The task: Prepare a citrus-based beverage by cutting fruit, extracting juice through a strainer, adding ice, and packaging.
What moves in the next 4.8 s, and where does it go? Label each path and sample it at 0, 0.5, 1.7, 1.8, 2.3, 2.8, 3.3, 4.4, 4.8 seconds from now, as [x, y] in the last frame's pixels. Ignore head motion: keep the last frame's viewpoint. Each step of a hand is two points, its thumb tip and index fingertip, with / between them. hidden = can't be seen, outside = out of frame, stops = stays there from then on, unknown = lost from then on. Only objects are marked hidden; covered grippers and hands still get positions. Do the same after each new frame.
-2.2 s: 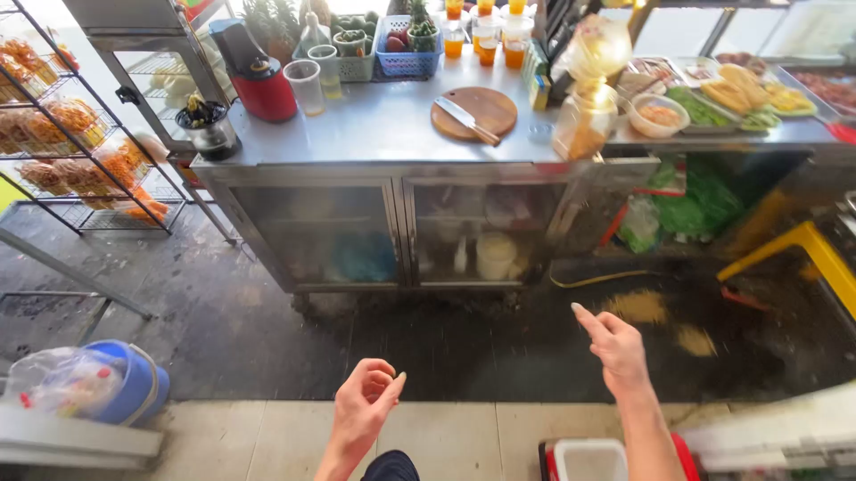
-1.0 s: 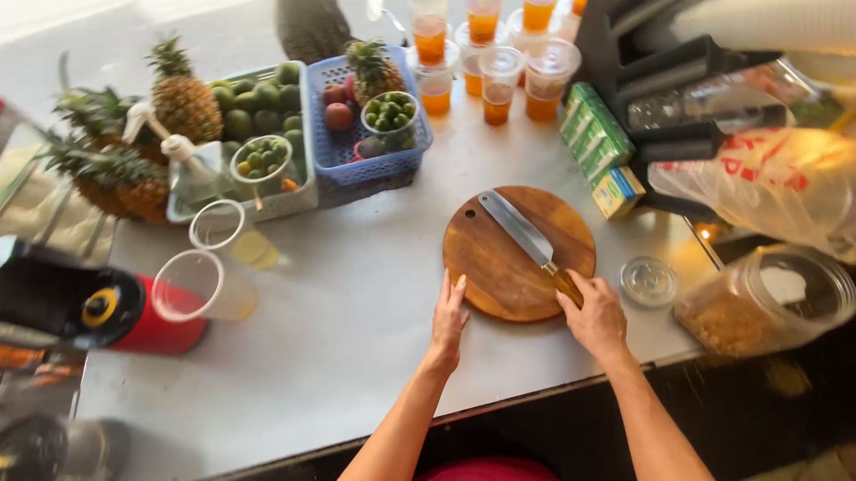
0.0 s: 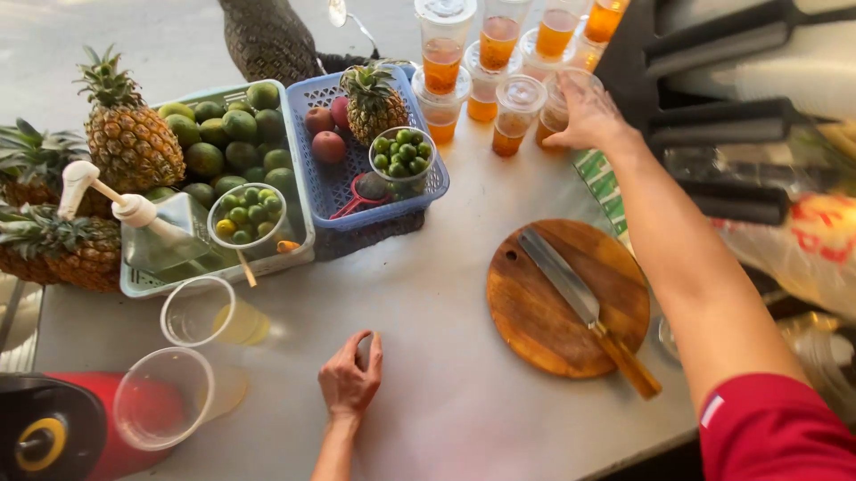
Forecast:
knife with wooden handle: [584, 307] [584, 307] [584, 307] [584, 307] [584, 307] [581, 303] [556, 333] [544, 374] [546, 376]
clear plastic cup of tea: [562, 114] [567, 123] [358, 342] [369, 342] [391, 320] stops
clear plastic cup lid: [572, 91] [573, 99] [350, 337] [350, 334] [438, 295] [449, 299] stops
small yellow calamansi: [225, 228] [225, 228] [225, 228] [225, 228] [259, 236] [307, 247] [509, 321] [505, 313] [500, 312]
left hand: [374, 339]/[367, 336] [380, 347]/[365, 336] [388, 363]/[359, 325] [388, 369]/[359, 319] [229, 207]/[211, 203] [311, 257]/[306, 228] [500, 337]/[508, 314] [492, 324]/[498, 305] [495, 323]/[500, 305]
right hand: [544, 139]/[562, 70] [562, 140]/[568, 61] [347, 393]/[321, 311] [357, 384]/[335, 297] [444, 282]/[453, 262] [596, 343]/[604, 305] [558, 394]/[574, 346] [566, 435]/[562, 390] [569, 435]/[564, 390]

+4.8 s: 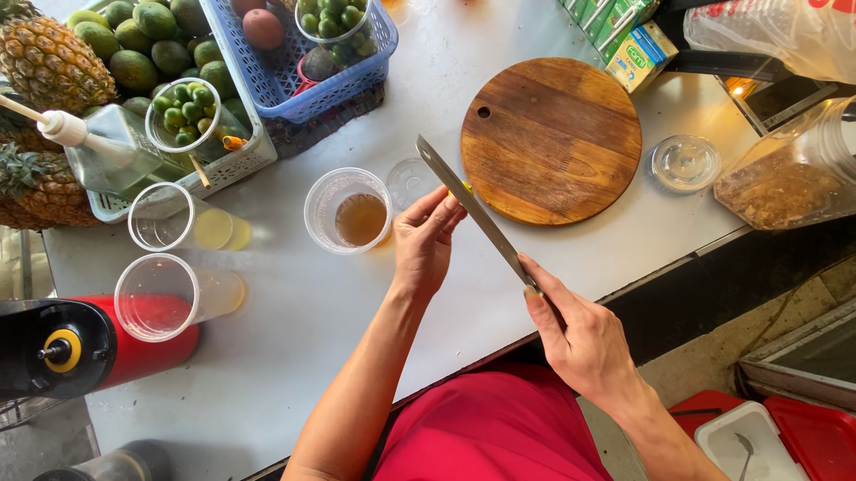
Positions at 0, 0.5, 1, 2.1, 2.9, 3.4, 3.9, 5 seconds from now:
knife with wooden handle: [500, 243] [499, 226] [512, 226] [490, 226] [465, 255] [475, 253] [483, 246] [541, 212]
small yellow calamansi: [461, 191] [470, 211] [456, 250] [478, 237] stops
small green calamansi: hidden hidden hidden hidden [429, 201] [434, 199] [420, 210] [475, 244]
left hand: [452, 202]/[458, 183] [463, 217]/[470, 199] [460, 263]/[452, 236] [170, 130]/[154, 113] [415, 218]/[421, 191] [419, 211]/[425, 189] [397, 234]/[398, 212] [180, 105]/[179, 97]
right hand: [530, 297]/[526, 256] [522, 272]/[519, 240] [535, 267]/[525, 253] [517, 255]/[505, 240] [508, 309]/[507, 264] [519, 308]/[514, 269] [504, 305]/[501, 271] [559, 245]/[552, 259]

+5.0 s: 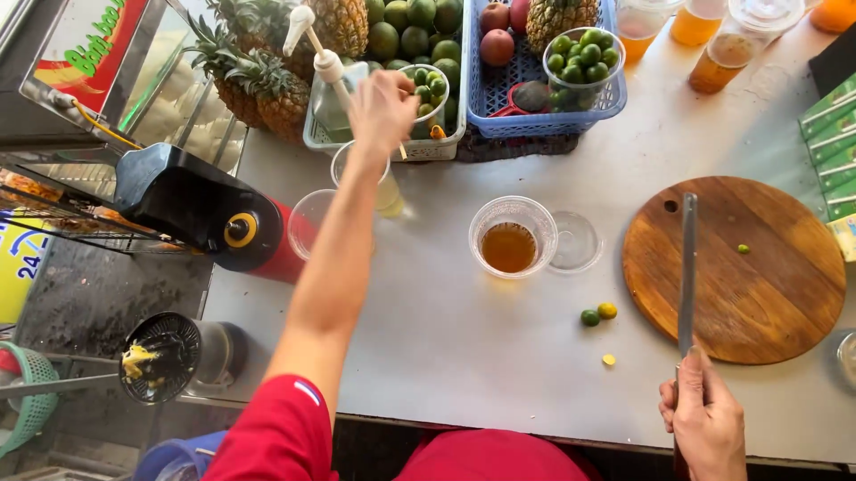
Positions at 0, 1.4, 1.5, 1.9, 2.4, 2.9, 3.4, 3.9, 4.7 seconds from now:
knife with wooden handle: [686, 314] [655, 302] [644, 303] [620, 308] [619, 302] [630, 302] [713, 292] [709, 282] [709, 282]
small green calamansi: hidden [617, 258] [617, 256] [610, 249] [614, 254] [615, 251] [592, 262] [582, 299] [668, 299]
left hand: [412, 93]/[413, 86] [595, 255]/[616, 236] [595, 256]/[614, 239] [589, 254]/[601, 236] [596, 260]/[606, 241] [607, 260]/[614, 240] [584, 276]/[590, 251] [560, 290]/[571, 285] [530, 96]/[521, 99]
right hand: [689, 354]/[669, 363] [675, 381]/[680, 341] [666, 386]/[678, 344] [652, 389]/[662, 345] [656, 385]/[661, 344] [667, 382]/[671, 338] [706, 333]/[727, 312] [580, 300]/[595, 281] [671, 314]/[675, 283]

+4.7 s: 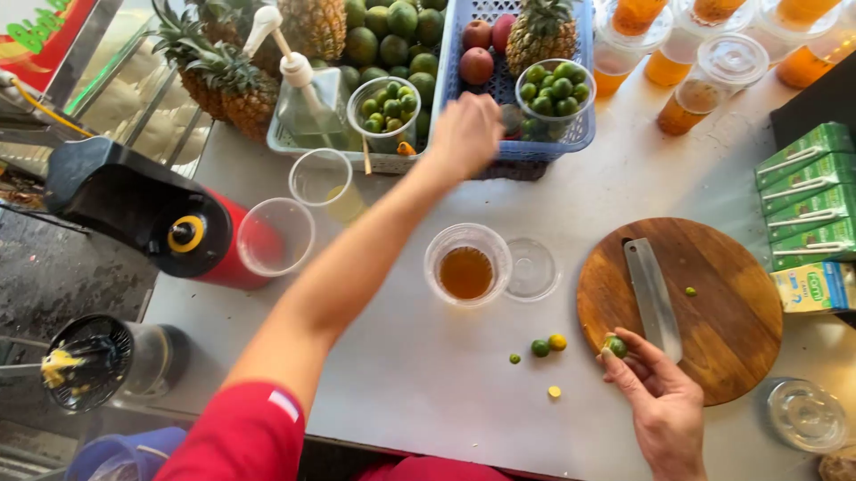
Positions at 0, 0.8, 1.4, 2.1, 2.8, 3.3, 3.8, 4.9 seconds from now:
small yellow calamansi: [556, 342] [556, 342] [556, 342] [556, 342] [556, 342] [556, 342] [553, 337] [461, 251]
small green calamansi: [614, 347] [604, 338] [486, 267] [439, 254] [446, 253] [465, 286] hidden hidden
small red mesh strainer: [508, 120] [480, 192] [454, 258] [439, 264] [441, 265] [434, 259] [448, 265] [439, 262]
left hand: [500, 125]/[490, 127] [475, 105]/[475, 92] [405, 297]/[411, 315] [407, 288]/[409, 309] [408, 287]/[415, 305] [401, 286]/[403, 317] [414, 287]/[414, 318] [411, 284]/[411, 310]
right hand: [615, 363]/[621, 331] [607, 351]/[610, 326] [485, 283]/[490, 254] [436, 263]/[444, 256] [438, 255]/[463, 263] [459, 271]/[485, 288] [532, 351]/[535, 333] [423, 271]/[441, 255]

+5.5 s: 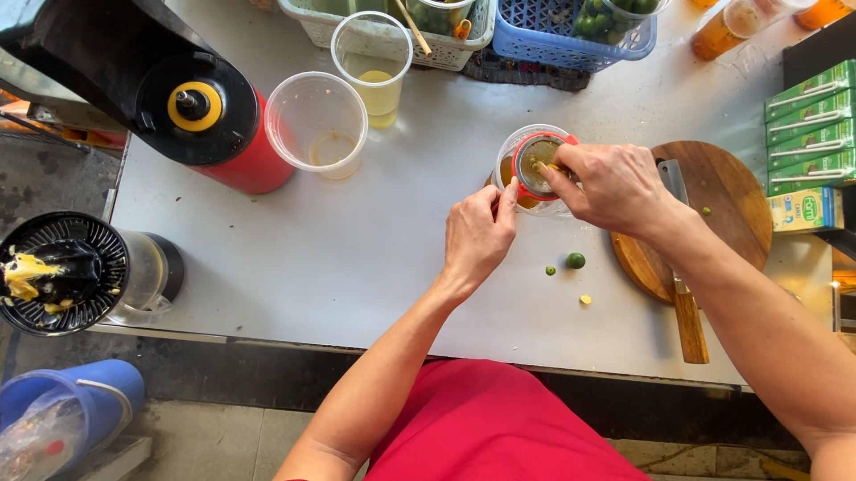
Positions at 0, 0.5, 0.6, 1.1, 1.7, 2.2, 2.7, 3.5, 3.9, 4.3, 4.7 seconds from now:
small green calamansi: [575, 261] [575, 261] [575, 261] [584, 169] [541, 149] [562, 142] [567, 160] [557, 149] [555, 148] [560, 152] [562, 158]
small red mesh strainer: [542, 166] [543, 161] [546, 163] [546, 163] [539, 163] [555, 168] [563, 176] stops
left hand: [514, 185]/[503, 218] [511, 182]/[502, 220] [513, 182]/[501, 221] [516, 185]/[501, 219] [513, 184]/[502, 216] [522, 185]/[500, 193] [561, 163]/[580, 146] [544, 152]/[561, 147] [541, 153]/[562, 147] [550, 149]/[581, 122] [515, 159]/[502, 151]
right hand: [546, 172]/[567, 173] [612, 180]/[611, 191] [585, 236]/[599, 235] [579, 180]/[598, 155] [541, 154]/[553, 146] [571, 150]/[565, 147] [579, 169]/[575, 151] [561, 166]/[551, 144] [557, 168]/[552, 152] [546, 171]/[579, 161] [555, 156]/[575, 166]

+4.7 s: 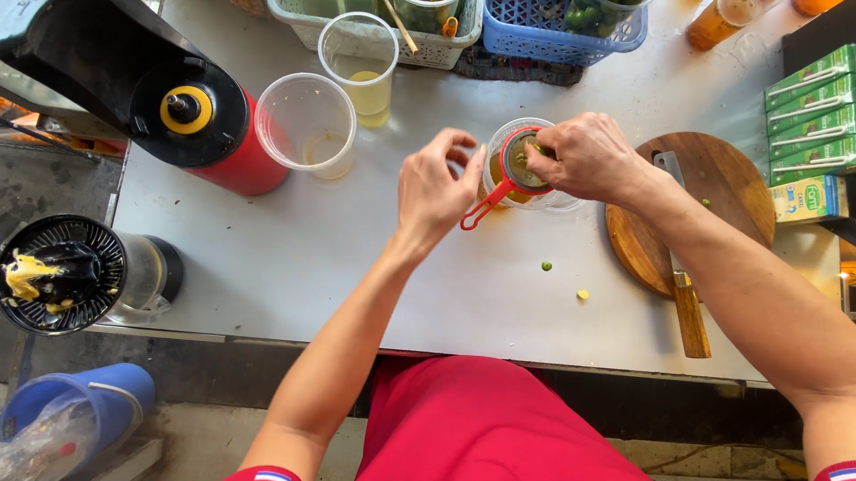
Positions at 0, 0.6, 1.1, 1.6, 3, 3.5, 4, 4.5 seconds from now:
clear plastic cup of tea: [523, 166] [523, 166] [523, 166] [527, 172] [320, 301] [157, 466] [263, 446] outside
small red mesh strainer: [528, 162] [526, 162] [527, 141] [551, 159] [320, 144] [342, 143] [318, 215] hidden
left hand: [486, 151]/[475, 145] [498, 177]/[483, 213] [484, 164]/[479, 211] [495, 187]/[483, 178] [311, 348]/[269, 299] outside/[115, 444] outside/[223, 398] outside
right hand: [529, 147]/[550, 158] [527, 154]/[554, 165] [575, 132]/[575, 164] [522, 218]/[505, 231] [369, 139]/[373, 128] [432, 112]/[450, 105] [497, 326]/[506, 307] outside

